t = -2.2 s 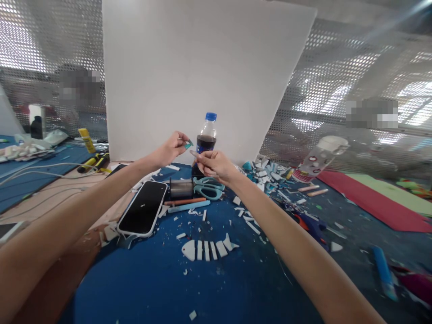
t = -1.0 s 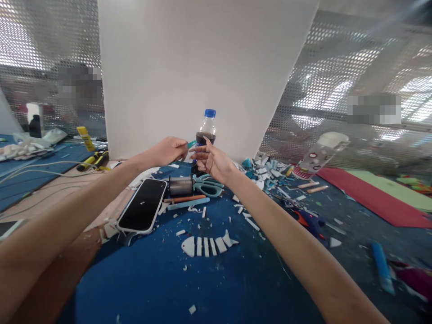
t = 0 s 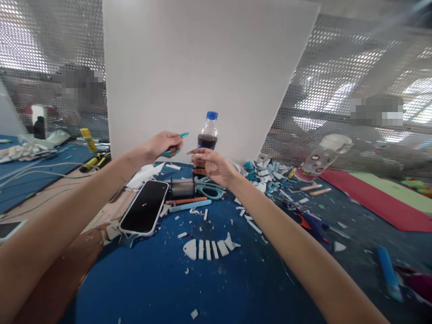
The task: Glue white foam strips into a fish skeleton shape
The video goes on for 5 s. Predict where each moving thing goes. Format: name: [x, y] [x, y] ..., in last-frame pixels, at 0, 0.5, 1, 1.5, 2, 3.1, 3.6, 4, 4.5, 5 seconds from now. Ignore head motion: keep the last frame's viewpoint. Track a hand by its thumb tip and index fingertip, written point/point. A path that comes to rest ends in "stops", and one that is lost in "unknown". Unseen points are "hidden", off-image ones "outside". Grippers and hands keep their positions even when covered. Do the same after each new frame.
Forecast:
thin clear nylon thread: [188, 145] [189, 146] [188, 146] [187, 146] [185, 143] [188, 137] [187, 135] [184, 134] stops
left hand: [185, 140]/[178, 150] [185, 135]/[175, 145] [186, 135]/[176, 146] [181, 130]/[173, 141] [176, 125]/[170, 137] [176, 119]/[171, 131] [175, 118]/[169, 129] [173, 112]/[165, 126] [169, 110]/[163, 125] [167, 109]/[162, 123]
right hand: [198, 155]/[193, 153] [197, 150]/[190, 163] [203, 142]/[192, 165] [189, 171]/[190, 163] [186, 169]/[196, 152] [203, 139]/[203, 160] [200, 141]/[201, 157] [197, 148]/[198, 159] [198, 147]/[197, 154] [196, 148]/[196, 160]

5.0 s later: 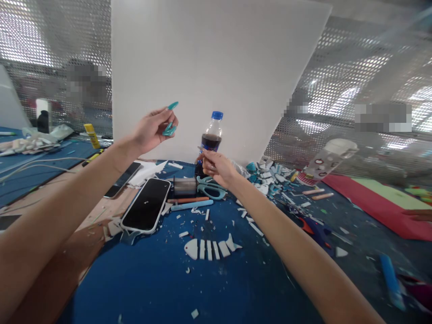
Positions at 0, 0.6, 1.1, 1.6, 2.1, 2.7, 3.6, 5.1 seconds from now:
thin clear nylon thread: [188, 131] [188, 133] [195, 145] [197, 154] [196, 151] [196, 146] [197, 151] [202, 145]
left hand: [173, 107]/[168, 121] [175, 107]/[168, 125] [192, 141]/[189, 144] [194, 150]/[181, 156] [194, 147]/[182, 157] [192, 140]/[178, 150] [185, 156]/[174, 161] [196, 137]/[198, 140]
right hand: [201, 147]/[200, 160] [197, 148]/[199, 160] [195, 148]/[198, 160] [195, 150]/[197, 162] [195, 149]/[198, 161] [200, 145]/[197, 164] [206, 141]/[195, 149] [208, 145]/[203, 149]

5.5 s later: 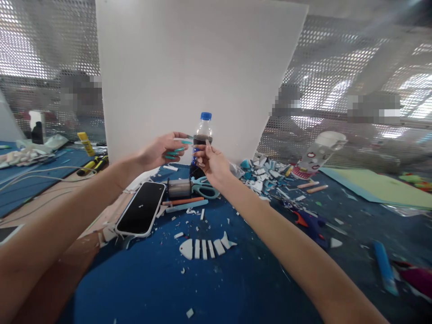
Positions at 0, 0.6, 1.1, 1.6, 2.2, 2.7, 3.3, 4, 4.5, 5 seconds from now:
thin clear nylon thread: [196, 144] [189, 150] [183, 151] [184, 148] [182, 149] [186, 150] [184, 143] [183, 146] [181, 140] [178, 140]
left hand: [187, 146]/[186, 138] [184, 150]/[186, 138] [178, 145]/[178, 136] [177, 145]/[178, 136] [177, 146]/[177, 138] [180, 151]/[182, 142] [179, 136]/[176, 139] [178, 139]/[170, 148] [171, 131]/[164, 140] [168, 126]/[161, 136]
right hand: [206, 143]/[198, 147] [186, 148]/[188, 159] [181, 156]/[183, 169] [188, 151]/[191, 158] [185, 152]/[188, 161] [187, 149]/[193, 159] [187, 151]/[192, 159] [191, 148]/[191, 153] [189, 146]/[189, 159] [185, 149]/[188, 162]

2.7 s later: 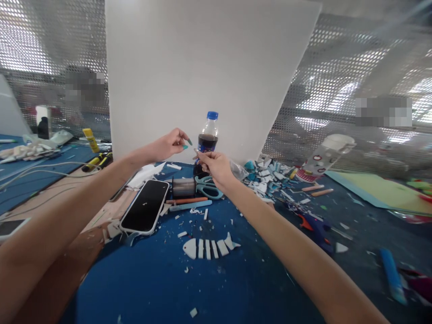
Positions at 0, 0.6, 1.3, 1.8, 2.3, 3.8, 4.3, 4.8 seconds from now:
thin clear nylon thread: [192, 149] [190, 142] [189, 145] [186, 139] [184, 139] [191, 146] stops
left hand: [186, 150]/[187, 141] [186, 135]/[182, 138] [184, 138]/[176, 147] [177, 130]/[170, 138] [174, 125]/[167, 135] [188, 138]/[184, 147] [189, 136]/[181, 146] [185, 134]/[176, 143]
right hand: [193, 149]/[198, 159] [192, 150]/[197, 158] [197, 147]/[197, 152] [195, 145]/[195, 158] [191, 148]/[194, 161] [198, 159]/[196, 157] [201, 157]/[200, 157] [207, 150]/[207, 158]

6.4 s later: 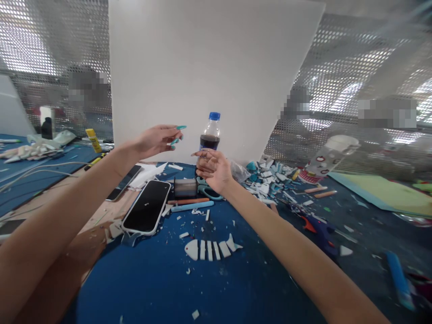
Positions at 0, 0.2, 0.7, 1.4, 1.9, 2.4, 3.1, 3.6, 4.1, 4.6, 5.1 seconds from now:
thin clear nylon thread: [189, 141] [189, 141] [191, 140] [192, 141] [192, 141] [192, 141] [193, 140] [191, 137] [192, 140] [197, 150] [193, 149]
left hand: [183, 130]/[175, 138] [182, 129]/[174, 137] [185, 131]/[177, 140] [187, 134]/[178, 143] [184, 135]/[178, 143] [186, 136]/[178, 144] [181, 129]/[175, 139] [177, 120]/[171, 131] [185, 128]/[179, 138] [194, 153]/[182, 155] [190, 145]/[179, 151]
right hand: [207, 150]/[198, 155] [203, 149]/[200, 156] [202, 145]/[199, 157] [208, 148]/[201, 149] [211, 148]/[212, 154] [211, 150]/[208, 150] [214, 147]/[215, 158] [210, 149]/[213, 157] [207, 150]/[213, 158] [205, 149]/[209, 157] unknown

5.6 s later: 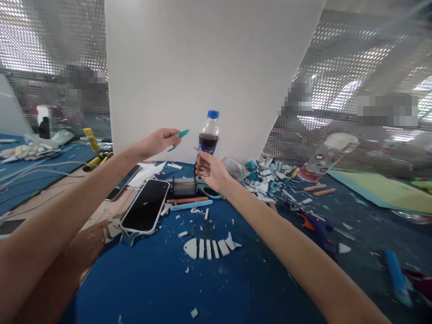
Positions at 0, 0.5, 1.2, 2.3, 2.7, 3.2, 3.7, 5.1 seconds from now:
thin clear nylon thread: [190, 143] [190, 140] [189, 145] [193, 159] [186, 168] [183, 166] [185, 169] [180, 169]
left hand: [186, 137]/[174, 146] [181, 126]/[183, 136] [187, 128]/[177, 142] [194, 158]/[194, 153] [186, 170]/[175, 177] [185, 164]/[174, 177] [187, 168]/[180, 177] [182, 166]/[174, 177]
right hand: [196, 149]/[204, 158] [197, 150]/[200, 158] [194, 153]/[191, 152] unknown

